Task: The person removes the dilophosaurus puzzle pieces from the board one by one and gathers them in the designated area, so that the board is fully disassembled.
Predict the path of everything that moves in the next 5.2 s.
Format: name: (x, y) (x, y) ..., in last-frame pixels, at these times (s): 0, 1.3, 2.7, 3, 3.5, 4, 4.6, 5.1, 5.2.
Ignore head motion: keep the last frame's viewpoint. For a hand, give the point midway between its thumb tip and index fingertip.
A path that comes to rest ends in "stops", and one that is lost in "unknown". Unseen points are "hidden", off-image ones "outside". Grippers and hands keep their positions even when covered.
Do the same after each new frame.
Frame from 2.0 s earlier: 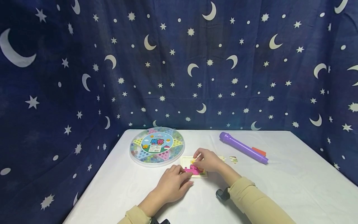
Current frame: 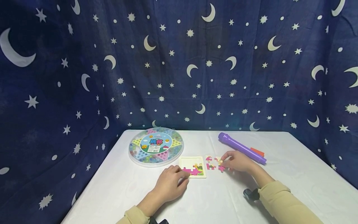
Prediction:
right hand: (223, 165) (219, 166) (202, 167) stops

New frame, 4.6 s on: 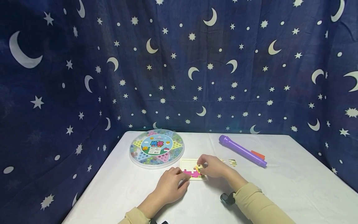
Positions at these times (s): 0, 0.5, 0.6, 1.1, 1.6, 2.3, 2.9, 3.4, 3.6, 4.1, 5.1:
yellow and green puzzle piece: (199, 167) (199, 168) (199, 168) (204, 165) (223, 165) (234, 170) stops
left hand: (190, 182) (190, 182) (190, 182) (190, 182) (190, 182) (189, 181) (182, 178) stops
right hand: (201, 170) (201, 171) (201, 170) (207, 166) (227, 167) (238, 172) (225, 168) (194, 172) (189, 174) stops

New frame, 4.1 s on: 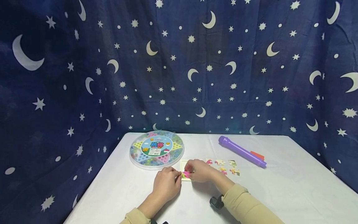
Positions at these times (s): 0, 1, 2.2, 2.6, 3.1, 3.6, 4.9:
pink and green corner puzzle piece: (186, 174) (187, 174) (186, 173) (195, 169) (208, 173) (214, 177) hidden
right hand: (189, 175) (189, 174) (187, 171) (197, 167) (209, 171) (215, 177) (198, 176)

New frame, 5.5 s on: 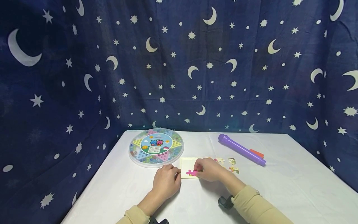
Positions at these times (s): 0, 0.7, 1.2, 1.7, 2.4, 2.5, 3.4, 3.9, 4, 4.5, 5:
mostly pink edge puzzle piece: (192, 173) (193, 172) (193, 171) (201, 169) (218, 173) (220, 174) (225, 179) hidden hidden hidden hidden
right hand: (197, 174) (197, 173) (197, 173) (205, 170) (222, 174) (223, 175) (225, 176) (211, 174) (208, 174) (202, 174) (202, 175)

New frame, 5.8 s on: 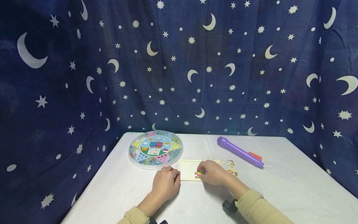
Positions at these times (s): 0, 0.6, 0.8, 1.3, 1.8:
green, yellow and pink corner puzzle piece: (199, 174) (199, 174) (199, 174) (202, 174) (219, 175)
right hand: (200, 176) (200, 175) (200, 175) (204, 171) (219, 174)

